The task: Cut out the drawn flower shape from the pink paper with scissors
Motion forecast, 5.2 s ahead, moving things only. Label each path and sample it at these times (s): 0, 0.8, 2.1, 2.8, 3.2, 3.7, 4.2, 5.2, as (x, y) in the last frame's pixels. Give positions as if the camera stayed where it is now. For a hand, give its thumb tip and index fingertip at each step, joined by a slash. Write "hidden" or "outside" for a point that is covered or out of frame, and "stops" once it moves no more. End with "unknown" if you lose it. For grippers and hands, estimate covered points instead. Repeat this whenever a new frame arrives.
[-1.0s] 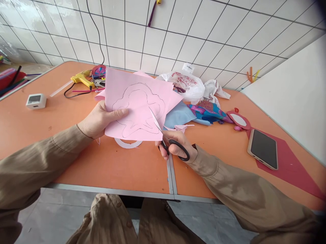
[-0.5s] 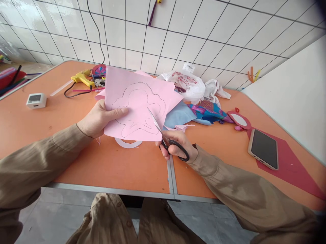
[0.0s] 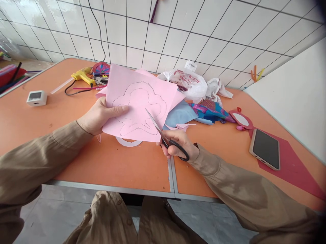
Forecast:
left hand: (132, 107)/(130, 105) (132, 108)/(131, 106) (134, 108)/(134, 108) (125, 101)/(132, 109) (132, 109)/(132, 109) (133, 111)/(133, 109) (129, 107)/(133, 107) (134, 112)/(136, 107)
right hand: (170, 152)/(159, 145) (169, 153)/(159, 147) (175, 145)/(161, 145) (177, 144)/(163, 143) (179, 144)/(162, 143) (178, 143)/(161, 143) (179, 142)/(161, 142) (177, 146)/(161, 144)

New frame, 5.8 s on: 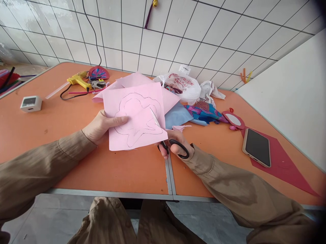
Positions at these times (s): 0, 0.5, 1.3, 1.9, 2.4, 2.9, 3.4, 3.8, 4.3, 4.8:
pink paper with flower drawing: (135, 116) (135, 116) (133, 117) (133, 117) (133, 117) (133, 116) (135, 117) (139, 116) (139, 117) (137, 127)
left hand: (132, 117)/(132, 110) (132, 117)/(130, 108) (129, 116)/(128, 109) (129, 115)/(128, 108) (129, 115)/(128, 109) (129, 115)/(129, 108) (132, 119)/(133, 110) (116, 103)/(131, 97) (107, 97)/(129, 100) unknown
right hand: (175, 149)/(159, 146) (172, 151)/(157, 147) (169, 156)/(156, 150) (167, 157)/(155, 150) (167, 156)/(156, 150) (172, 154)/(159, 148) (172, 148)/(160, 144) (181, 142)/(162, 142) (182, 138)/(161, 142) (176, 141)/(163, 143)

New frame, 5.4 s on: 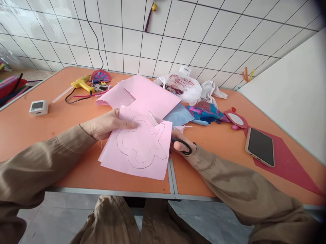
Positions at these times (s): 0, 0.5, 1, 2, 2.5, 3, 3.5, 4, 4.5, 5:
pink paper with flower drawing: (138, 142) (140, 142) (138, 145) (132, 149) (131, 148) (129, 148) (130, 147) (130, 150) (127, 150) (126, 151)
black-handled scissors: (170, 139) (170, 139) (169, 140) (167, 143) (165, 144) (165, 144) (165, 143) (165, 145) stops
left hand: (141, 126)/(147, 122) (141, 126)/(144, 124) (141, 129)/(145, 127) (145, 133)/(148, 137) unknown
right hand: (179, 147)/(166, 151) (180, 148)/(166, 153) (180, 148)/(172, 149) (178, 157)/(164, 156) (175, 158)/(170, 159) (175, 158)/(169, 158) (177, 157)/(159, 152) (178, 160)/(166, 159) (174, 162)/(164, 158) (175, 167)/(167, 160)

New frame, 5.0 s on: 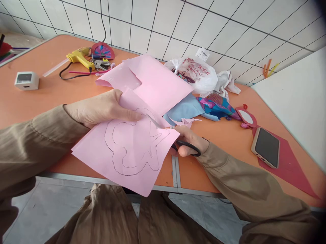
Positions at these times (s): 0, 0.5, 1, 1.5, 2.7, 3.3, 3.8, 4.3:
pink paper with flower drawing: (130, 140) (130, 141) (129, 140) (127, 141) (135, 136) (138, 135) (140, 135) (142, 134)
black-handled scissors: (172, 138) (172, 138) (171, 140) (169, 141) (173, 135) (174, 133) stops
left hand: (152, 116)/(154, 117) (147, 119)/(152, 115) (141, 120)/(150, 117) (142, 119)/(144, 117) (144, 117)/(147, 113) (148, 112)/(145, 110) (150, 114)/(145, 110) (152, 113)/(145, 112)
right hand: (187, 163)/(174, 154) (192, 157)/(171, 151) (189, 160)/(169, 152) (185, 161)/(162, 151) (187, 155)/(170, 148) (183, 149)/(172, 148) (182, 148)/(172, 149) (180, 146)/(166, 141)

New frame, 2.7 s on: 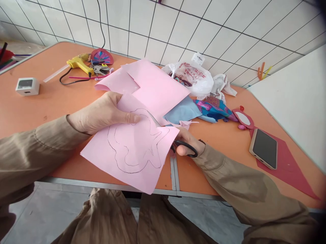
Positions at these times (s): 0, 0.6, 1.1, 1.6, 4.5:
pink paper with flower drawing: (133, 140) (136, 138) (139, 138) stops
left hand: (142, 120)/(145, 116) (145, 116)/(143, 113) (147, 117)/(143, 113) (149, 117)/(143, 115) (150, 118)/(144, 115)
right hand: (184, 157)/(168, 151) (180, 151)/(171, 151) (179, 150)/(171, 151) (178, 148)/(164, 144) (176, 147)/(166, 146)

